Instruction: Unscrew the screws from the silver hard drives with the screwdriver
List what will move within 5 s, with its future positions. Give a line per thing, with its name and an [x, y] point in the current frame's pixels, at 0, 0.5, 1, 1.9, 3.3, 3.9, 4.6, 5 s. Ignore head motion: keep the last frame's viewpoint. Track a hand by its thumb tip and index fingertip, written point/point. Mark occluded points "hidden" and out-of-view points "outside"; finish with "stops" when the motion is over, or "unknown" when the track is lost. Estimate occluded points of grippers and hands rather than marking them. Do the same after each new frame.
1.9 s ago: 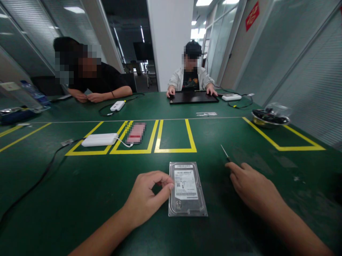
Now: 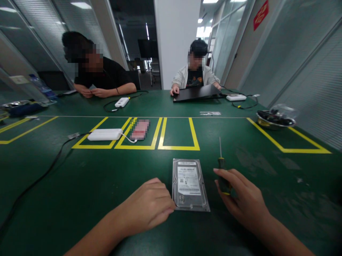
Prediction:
black and yellow screwdriver: [223, 177] [223, 177] [223, 178] [222, 180] [242, 189] [201, 202] [192, 193] [190, 192]
right hand: [222, 185]/[214, 171] [222, 185]/[215, 171] [221, 184]/[215, 171] [221, 187]/[213, 172] [238, 194]/[233, 177] [204, 207]/[203, 186] [193, 199]/[193, 179] [191, 197]/[189, 176]

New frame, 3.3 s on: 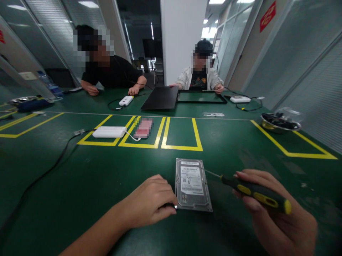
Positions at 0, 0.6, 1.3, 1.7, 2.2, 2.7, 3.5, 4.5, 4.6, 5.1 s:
black and yellow screwdriver: [248, 190] [209, 199] [198, 191] [196, 190] [192, 189] [182, 186] [181, 185] [177, 192] [177, 191] [181, 193]
right hand: [244, 195]/[239, 178] [210, 206]/[209, 185] [198, 197]/[198, 178] [196, 196]/[195, 175] [190, 190]/[183, 176] [181, 193]/[179, 184] [188, 187]/[177, 178] [178, 203]/[170, 190] [180, 201]/[170, 187] [181, 204]/[172, 195]

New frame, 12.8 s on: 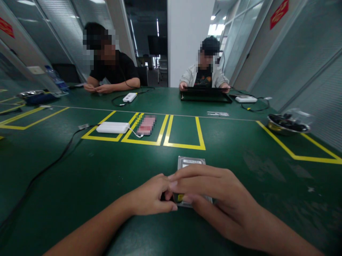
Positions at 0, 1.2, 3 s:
right hand: [189, 199]/[169, 192] [186, 208]/[179, 197] [187, 199]/[167, 191]

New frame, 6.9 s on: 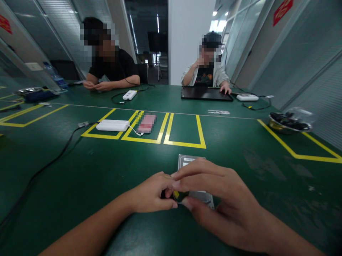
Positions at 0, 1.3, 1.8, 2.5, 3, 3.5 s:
black and yellow screwdriver: [179, 195] [188, 196] [184, 198] [234, 169] [242, 171] [230, 167]
right hand: [189, 202]/[172, 189] [185, 206]/[178, 196] [185, 208]/[179, 195] [236, 172]/[236, 157] [237, 170]/[241, 170] [229, 171]/[232, 168]

